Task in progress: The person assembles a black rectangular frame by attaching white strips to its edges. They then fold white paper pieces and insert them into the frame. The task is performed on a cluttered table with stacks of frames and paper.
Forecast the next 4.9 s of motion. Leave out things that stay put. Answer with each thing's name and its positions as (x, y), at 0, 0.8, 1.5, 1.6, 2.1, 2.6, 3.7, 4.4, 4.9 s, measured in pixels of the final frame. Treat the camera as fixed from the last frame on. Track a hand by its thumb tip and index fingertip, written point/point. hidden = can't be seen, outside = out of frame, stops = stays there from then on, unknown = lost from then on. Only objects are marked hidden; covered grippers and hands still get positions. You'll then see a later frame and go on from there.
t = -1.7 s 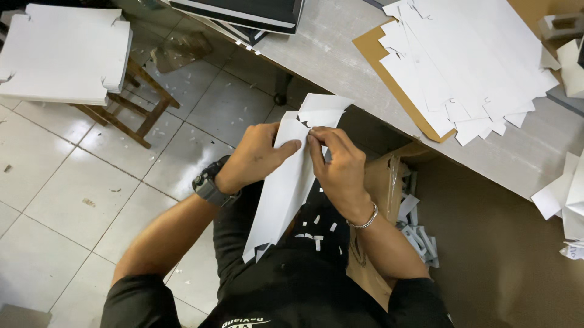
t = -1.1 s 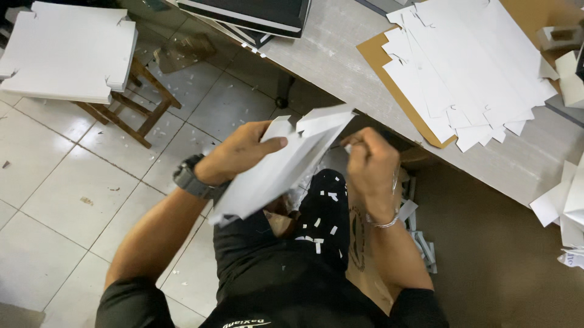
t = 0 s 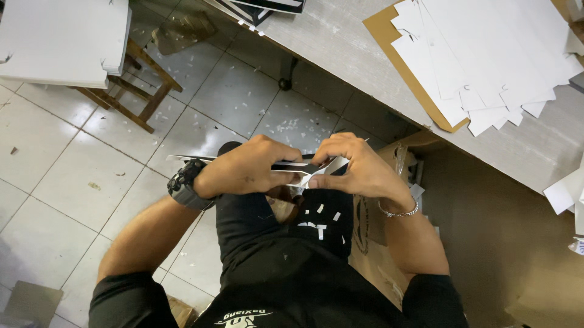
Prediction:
white and black cardboard box blank: (297, 169) (299, 167) (312, 136) (307, 138) (301, 168) (294, 164) (313, 163) (321, 167) (329, 165)
left hand: (296, 174)/(297, 175) (299, 178)/(299, 169) (254, 160)/(269, 119) (233, 155)/(238, 115) (298, 148)/(292, 138) (304, 151)/(291, 144) (300, 177)/(301, 167) (293, 185)/(282, 177) (294, 195)/(295, 181)
right hand: (307, 183)/(312, 172) (308, 175)/(316, 165) (377, 119)/(379, 126) (368, 123)/(369, 121) (350, 127)/(361, 114) (318, 139)/(319, 142) (319, 158)/(323, 159) (313, 165)/(319, 168) (311, 172)/(320, 174)

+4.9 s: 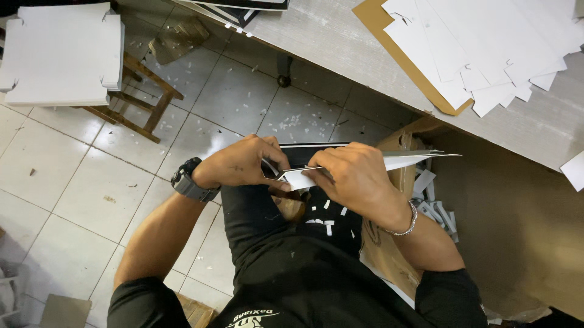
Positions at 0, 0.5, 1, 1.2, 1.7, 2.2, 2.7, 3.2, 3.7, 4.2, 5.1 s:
white and black cardboard box blank: (324, 162) (339, 147) (339, 142) (338, 140) (310, 138) (323, 141) (295, 160) (300, 164) (301, 161) (295, 179) (302, 175)
left hand: (290, 195)/(291, 181) (298, 189)/(296, 173) (303, 176)/(295, 167) (304, 174)/(293, 162) (261, 147)/(254, 147) (252, 152)/(235, 117) (298, 133)/(295, 132) (310, 146)/(311, 131) (290, 156)/(299, 141) (292, 170)/(298, 160) (302, 188)/(310, 191)
right hand: (306, 171)/(314, 173) (311, 173)/(317, 169) (312, 164)/(318, 158) (312, 162)/(317, 156) (375, 111)/(404, 83) (374, 127)/(377, 128) (340, 118)/(351, 110) (324, 130)/(326, 131) (342, 139)/(353, 110) (322, 173)/(322, 170) (319, 207)/(322, 197)

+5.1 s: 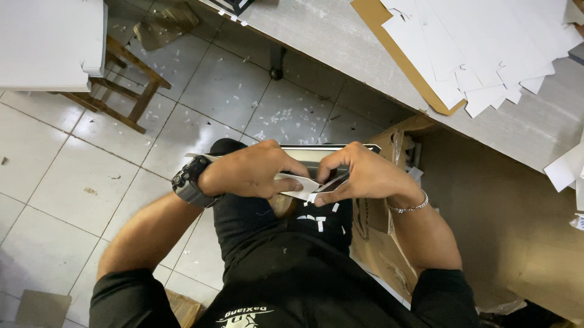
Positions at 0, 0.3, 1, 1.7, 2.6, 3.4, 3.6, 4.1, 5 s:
white and black cardboard box blank: (299, 170) (297, 164) (294, 179) (294, 152) (286, 176) (281, 161) (288, 162) (304, 182) (321, 167)
left hand: (299, 184)/(307, 187) (301, 179)/(300, 183) (309, 177)/(303, 167) (270, 114)/(270, 112) (305, 131)/(309, 121) (293, 130)/(299, 123) (301, 135)/(310, 126) (295, 132)/(306, 128) (309, 169)/(317, 154)
right hand: (317, 204)/(319, 194) (317, 193)/(320, 185) (327, 162)/(316, 159) (371, 121)/(363, 112) (317, 129)/(317, 128) (372, 124)/(364, 131) (341, 137)/(353, 98) (324, 142)/(328, 141) (327, 139)/(328, 139)

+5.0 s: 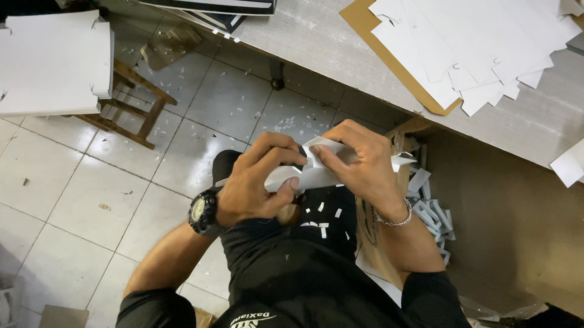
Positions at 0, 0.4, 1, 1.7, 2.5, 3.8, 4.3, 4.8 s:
white and black cardboard box blank: (310, 173) (308, 181) (309, 176) (303, 175) (295, 186) (283, 168) (325, 164) (293, 186)
left hand: (297, 176)/(305, 161) (302, 169)/(302, 157) (302, 170)/(307, 164) (299, 171)/(298, 168) (301, 168)/(298, 162) (203, 123)/(209, 109) (283, 148)/(295, 132) (298, 132)/(308, 116)
right hand: (315, 146)/(316, 145) (319, 149)/(309, 146) (328, 151)/(311, 151) (312, 165)/(307, 157) (305, 168)/(299, 158) (371, 115)/(388, 86) (323, 128)/(323, 126) (311, 125)/(310, 124)

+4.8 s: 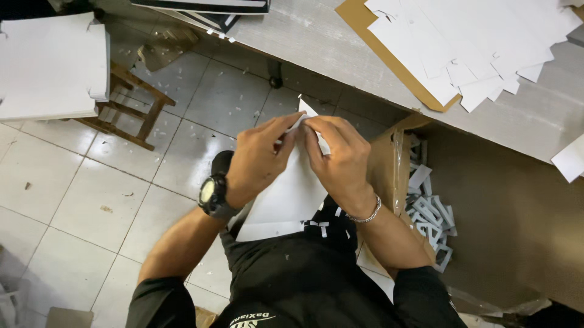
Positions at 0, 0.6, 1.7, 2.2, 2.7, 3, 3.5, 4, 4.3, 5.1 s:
white and black cardboard box blank: (290, 187) (291, 187) (294, 172) (292, 170) (290, 177) (290, 173) (291, 168) (287, 167) stops
left hand: (294, 131)/(303, 116) (297, 138)/(312, 123) (289, 134)/(297, 120) (291, 154)/(298, 142) (285, 147)/(297, 137) (288, 147)/(301, 135) (290, 151)/(298, 134) (292, 160)/(293, 143) (300, 169)/(300, 150) (302, 170)/(304, 155)
right hand: (306, 125)/(305, 123) (313, 126)/(313, 131) (334, 128)/(333, 131) (308, 134)/(307, 101) (311, 142)/(306, 139) (309, 145)/(304, 142) (301, 149)/(305, 143) (307, 161)/(301, 144) (310, 165)/(305, 149) (314, 167)/(308, 151)

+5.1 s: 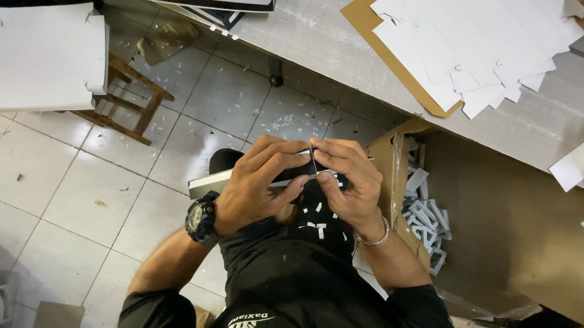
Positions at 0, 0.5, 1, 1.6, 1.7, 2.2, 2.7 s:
white and black cardboard box blank: (287, 171) (291, 180) (294, 178) (314, 166) (314, 173) (307, 182) (303, 181)
left hand: (306, 173)/(309, 159) (304, 163)/(310, 159) (260, 115)/(261, 120) (245, 155)/(245, 137) (272, 161)/(276, 136) (319, 141)/(321, 123) (321, 146)/(323, 129)
right hand: (318, 171)/(313, 155) (311, 165)/(315, 159) (311, 166)/(315, 140) (362, 131)/(361, 142) (346, 138)/(348, 146) (337, 134)/(337, 131) (326, 130)/(326, 130)

